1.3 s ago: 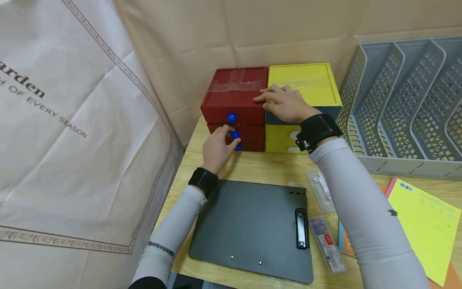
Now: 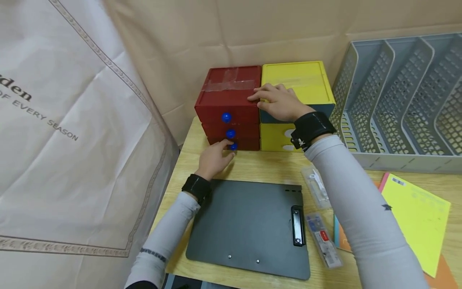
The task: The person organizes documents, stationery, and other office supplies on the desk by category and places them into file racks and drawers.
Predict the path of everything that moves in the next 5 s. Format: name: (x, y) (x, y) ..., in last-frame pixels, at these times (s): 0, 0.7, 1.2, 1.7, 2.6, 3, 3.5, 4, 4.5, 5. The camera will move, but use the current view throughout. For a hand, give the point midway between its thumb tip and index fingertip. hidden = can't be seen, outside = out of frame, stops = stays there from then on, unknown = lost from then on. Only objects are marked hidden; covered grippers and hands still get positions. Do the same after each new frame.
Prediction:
red drawer with blue knob: (235, 144) (233, 145) (233, 150) (232, 156) (230, 163) stops
left hand: (235, 149) (235, 148) (236, 156) (233, 167) (261, 189) (308, 218) (322, 233) (322, 234) (319, 235) (315, 219)

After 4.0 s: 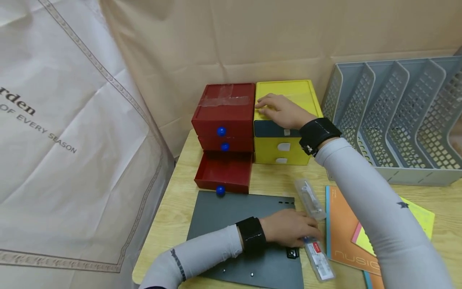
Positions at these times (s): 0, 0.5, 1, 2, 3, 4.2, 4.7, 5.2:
clear plastic case with red label: (318, 258) (316, 258) (314, 242) (224, 171) (234, 176) stops
left hand: (314, 244) (312, 244) (307, 228) (219, 170) (240, 171) (309, 194) stops
right hand: (259, 110) (276, 111) stops

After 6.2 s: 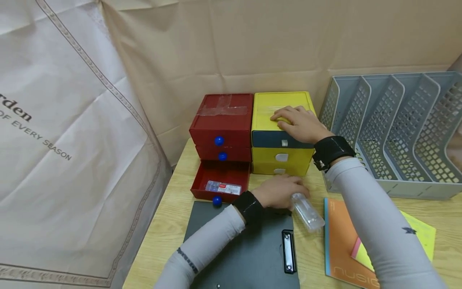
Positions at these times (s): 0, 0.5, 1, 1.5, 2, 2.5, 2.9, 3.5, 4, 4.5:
red drawer with blue knob: (221, 184) (221, 184) (221, 184) (221, 184) (221, 184) (221, 184) (223, 182) (226, 181) (228, 175) (231, 168)
clear plastic compass case: (307, 212) (280, 185) (237, 174) (226, 174) (228, 174) (229, 175) (230, 171) (230, 171) (230, 171) hidden
left hand: (302, 202) (274, 181) (234, 172) (221, 174) (223, 174) (222, 179) (217, 204) (222, 197) (225, 185) (227, 172)

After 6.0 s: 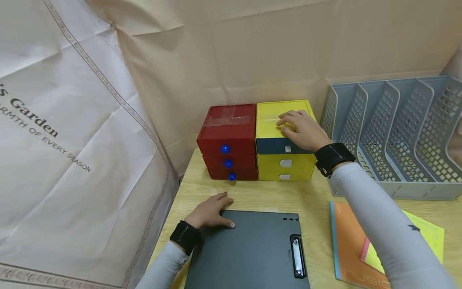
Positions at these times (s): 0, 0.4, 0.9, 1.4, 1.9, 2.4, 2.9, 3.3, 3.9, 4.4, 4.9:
dark gray clipboard folder: (247, 257) (247, 257) (248, 251) (247, 251) (247, 253) (248, 251) (252, 240) (262, 227) (274, 196) (267, 198) (273, 202)
left hand: (234, 213) (230, 217) (209, 221) (209, 222) (209, 223) (207, 220) (202, 210) (203, 213) (234, 206) (237, 207) (245, 210)
right hand: (280, 127) (292, 146) (297, 223) (292, 231) (285, 227) (288, 226) (293, 213) (298, 187) (293, 160) (295, 175) (298, 188)

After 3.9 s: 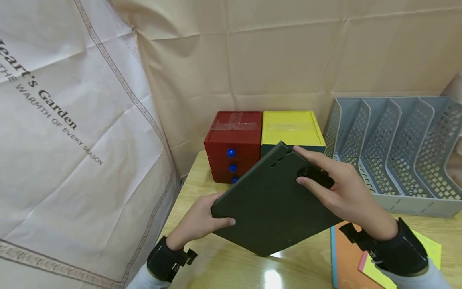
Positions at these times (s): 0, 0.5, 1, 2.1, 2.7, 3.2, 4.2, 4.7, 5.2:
dark gray clipboard folder: (276, 201) (269, 202) (274, 207) (274, 207) (279, 207) (325, 199) (395, 151) (383, 130) (355, 119)
left hand: (237, 208) (240, 209) (247, 213) (245, 196) (249, 193) (274, 179) (360, 200) (362, 181) (356, 167)
right hand: (298, 166) (298, 181) (301, 194) (297, 202) (299, 224) (335, 230) (372, 198) (365, 178) (357, 157)

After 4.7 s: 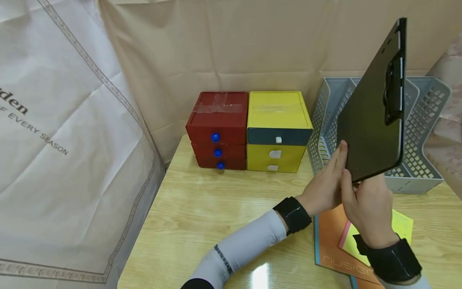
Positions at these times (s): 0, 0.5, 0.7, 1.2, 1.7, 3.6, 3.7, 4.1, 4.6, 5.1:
dark gray clipboard folder: (373, 114) (343, 102) (342, 98) (338, 112) (333, 115) (335, 120) stops
yellow notebook with pink spine: (378, 239) (378, 239) (378, 239) (378, 239) (378, 239) (378, 239) (378, 239) (372, 236) (371, 233) (363, 231)
left hand: (348, 166) (342, 152) (340, 147) (332, 153) (331, 158) (331, 164) (331, 165) (329, 166) (332, 171) (332, 174)
right hand: (352, 164) (345, 142) (343, 138) (335, 143) (335, 141) (407, 214) (410, 223) (394, 236) (391, 230) (383, 224)

